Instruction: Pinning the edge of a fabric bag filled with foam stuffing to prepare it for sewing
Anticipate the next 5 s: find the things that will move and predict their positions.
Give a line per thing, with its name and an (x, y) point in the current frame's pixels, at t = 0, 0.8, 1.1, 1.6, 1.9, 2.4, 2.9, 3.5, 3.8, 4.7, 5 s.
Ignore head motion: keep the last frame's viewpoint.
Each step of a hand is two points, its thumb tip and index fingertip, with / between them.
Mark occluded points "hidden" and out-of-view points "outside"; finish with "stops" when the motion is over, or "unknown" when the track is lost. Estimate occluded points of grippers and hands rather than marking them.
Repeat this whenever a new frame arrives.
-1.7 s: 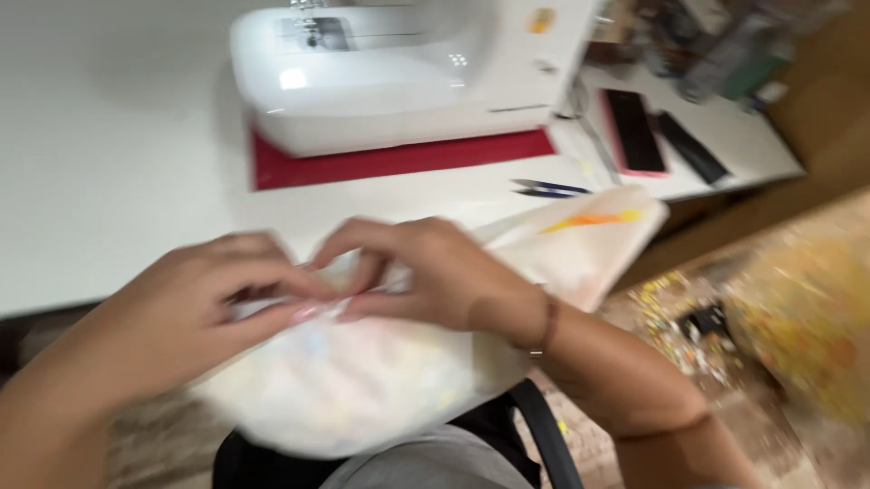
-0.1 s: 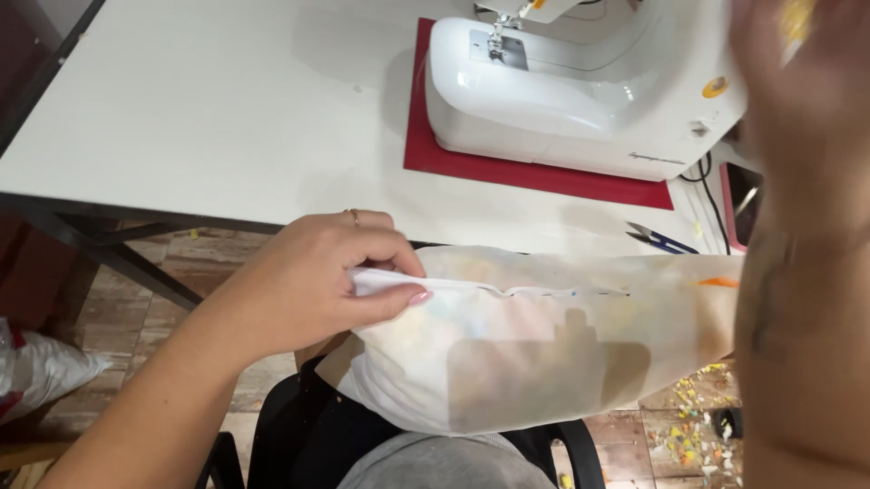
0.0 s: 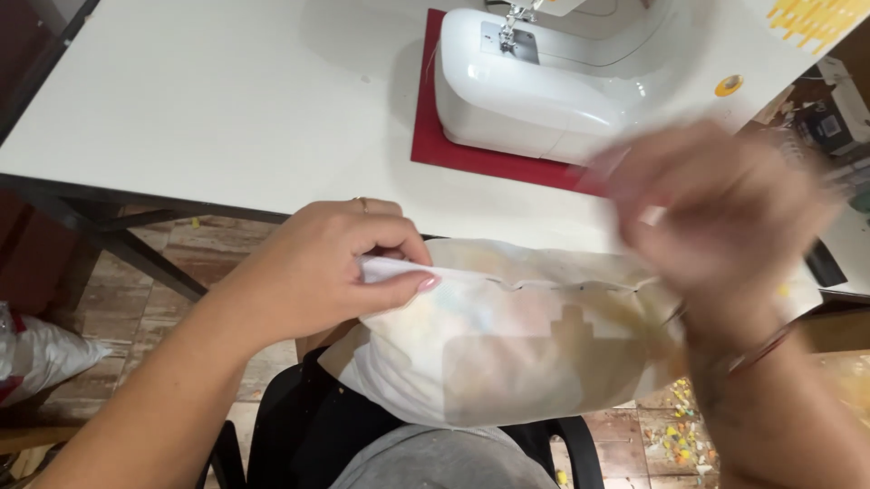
white fabric bag stuffed with foam: (523, 333) (504, 352) (499, 360) (495, 361) (498, 362) (508, 352) (523, 360) (485, 328) (476, 338) (456, 357) (431, 351)
red-headed sewing pin: hidden (420, 284) (412, 291) (432, 292) (439, 305) (445, 295) (454, 306) (272, 254) stops
left hand: (429, 286)/(423, 282) (420, 277)/(406, 285) (417, 280)/(404, 290) (405, 294)/(424, 293) (400, 297)/(425, 301) (420, 300)/(440, 299) (420, 295)/(439, 295) (249, 203)/(271, 189) (430, 288)/(457, 266) (507, 333)/(501, 318) (505, 321)/(464, 304)
right hand: (624, 174)/(647, 202) (435, 294)/(453, 300) (423, 297)/(434, 296) (449, 296)/(457, 297) (452, 307)/(455, 303) (450, 308)/(451, 299) (451, 316)/(456, 262) (785, 330)/(802, 310) (740, 397)/(750, 346) (676, 348)/(684, 322) (656, 364)/(667, 353)

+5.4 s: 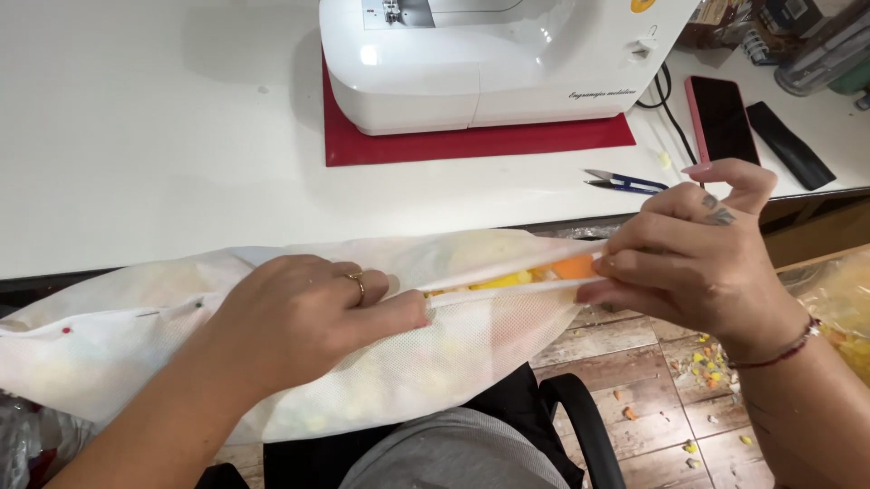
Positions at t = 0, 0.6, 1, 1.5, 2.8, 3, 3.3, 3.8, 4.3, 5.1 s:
white fabric bag stuffed with foam: (340, 369) (357, 374) (369, 370) (369, 360) (370, 375) (369, 371) (363, 394) (332, 359) (345, 351) (355, 344)
left hand: (385, 296)/(391, 310) (435, 301)/(394, 296) (439, 290)/(393, 300) (436, 290)/(385, 306) (435, 290)/(393, 309) (432, 287)/(391, 304) (398, 276)/(418, 293) (420, 274)/(423, 256) (467, 266)/(432, 254) (455, 249)/(439, 247)
right hand: (574, 290)/(610, 278) (582, 263)/(616, 256) (532, 258)/(516, 252) (522, 233)/(498, 247) (499, 312)/(497, 274) (488, 297)/(512, 276) (493, 297)/(501, 292) (473, 247)/(496, 252) (491, 237)/(517, 248) unknown

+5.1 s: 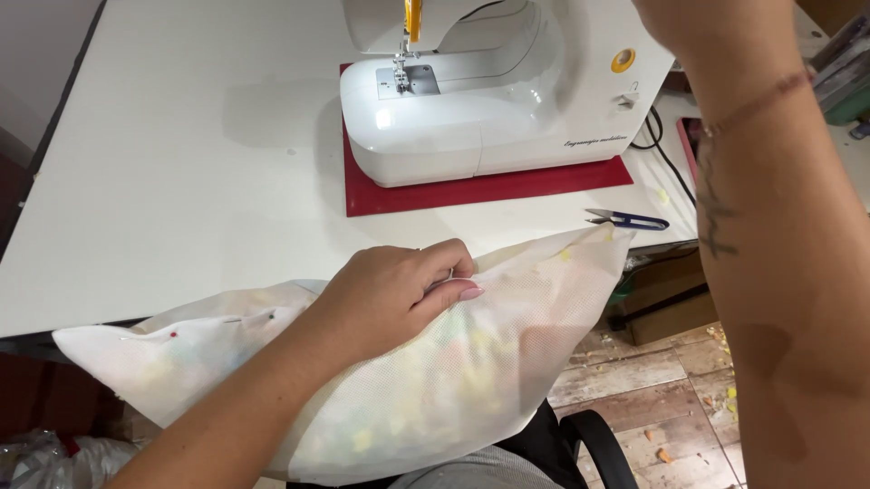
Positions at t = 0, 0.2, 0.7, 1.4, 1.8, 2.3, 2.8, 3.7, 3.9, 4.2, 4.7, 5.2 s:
white fabric bag stuffed with foam: (381, 380) (378, 383) (380, 388) (363, 413) (363, 412) (365, 416) (366, 418) (347, 405) (350, 401) (352, 401) (359, 426) (418, 404)
left hand: (469, 289)/(455, 287) (468, 290)/(452, 287) (467, 294)/(449, 295) (478, 310)/(460, 309) (476, 306)/(455, 310) (476, 310)/(459, 312) (479, 311)/(458, 314) (442, 308)/(469, 315) (442, 308)/(469, 317) (445, 317)/(473, 324) (461, 342)/(474, 315) (529, 308)/(500, 288)

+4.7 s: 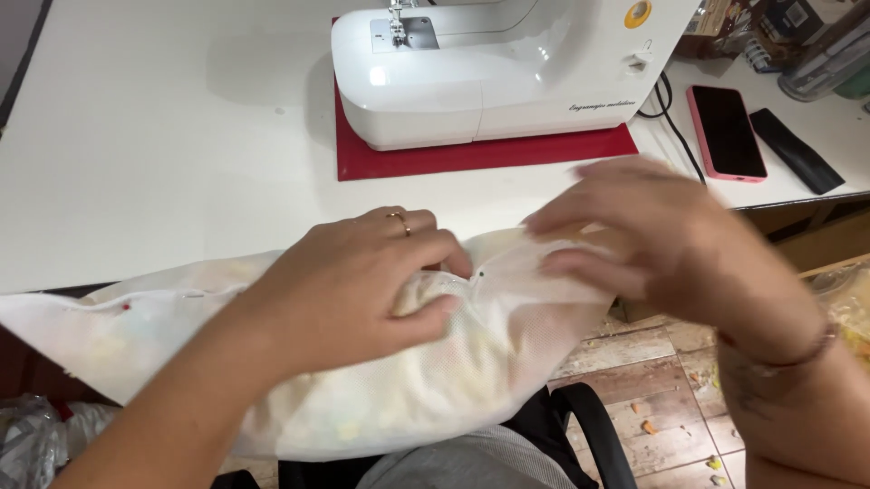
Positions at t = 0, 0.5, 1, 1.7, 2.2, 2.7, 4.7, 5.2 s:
white fabric bag stuffed with foam: (340, 387) (401, 367) (399, 364) (398, 370) (403, 369) (402, 365) (374, 361) (358, 362)
left hand: (447, 306)/(462, 279) (518, 273)/(489, 252) (479, 271)/(494, 274) (430, 277)/(578, 275) (530, 286)/(521, 270) (505, 303)/(479, 292) (535, 263)/(512, 273) (508, 255)/(482, 260)
right hand: (544, 273)/(539, 233) (619, 262)/(629, 237) (635, 301)/(625, 303) (624, 286)/(637, 255) (641, 311)/(649, 289) (636, 310)/(651, 287) unknown

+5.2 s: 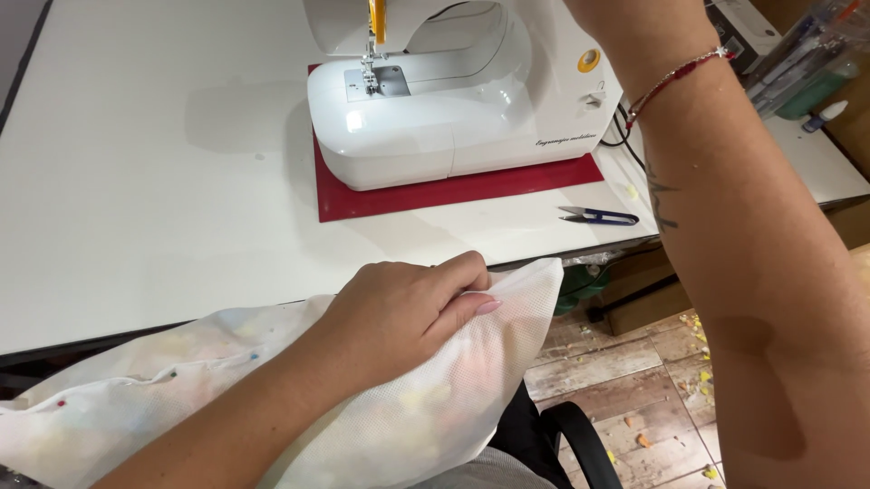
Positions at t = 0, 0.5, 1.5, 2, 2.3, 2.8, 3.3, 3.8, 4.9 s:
white fabric bag stuffed with foam: (347, 414) (352, 420) (374, 428) (376, 424) (372, 424) (366, 415) (373, 408) (375, 406) (386, 422)
left hand: (487, 298)/(463, 302) (498, 307)/(472, 312) (514, 314)/(488, 327) (507, 314)/(491, 322) (513, 322)/(488, 314) (497, 321)/(500, 326) (492, 318)/(515, 323) (502, 320)/(519, 317) (553, 332)/(532, 324)

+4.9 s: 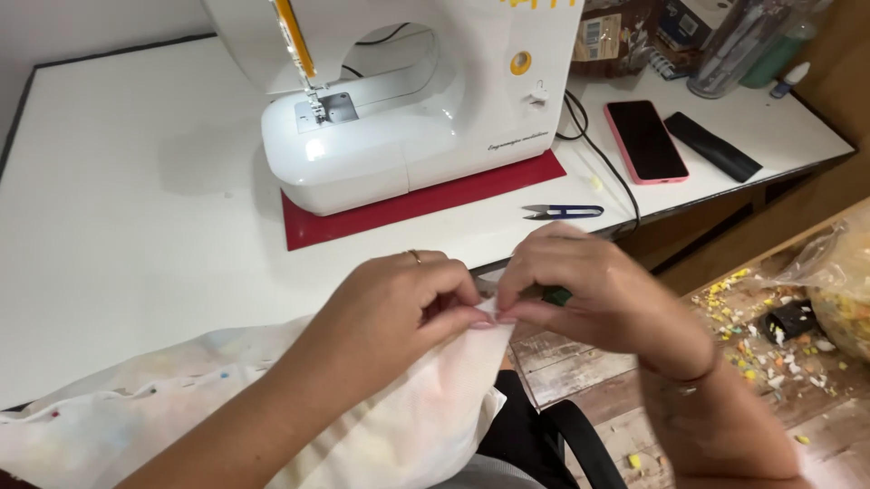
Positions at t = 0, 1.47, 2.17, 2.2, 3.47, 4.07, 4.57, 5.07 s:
white fabric bag stuffed with foam: (326, 428) (308, 416) (339, 420) (339, 419) hidden hidden (456, 377) (333, 418)
left hand: (488, 325)/(468, 320) (469, 297)/(467, 307) (479, 302)/(478, 308) (477, 303)/(478, 309) unknown
right hand: (495, 327)/(499, 310) outside/(506, 8) (506, 300)/(525, 307) (504, 300)/(523, 308) unknown

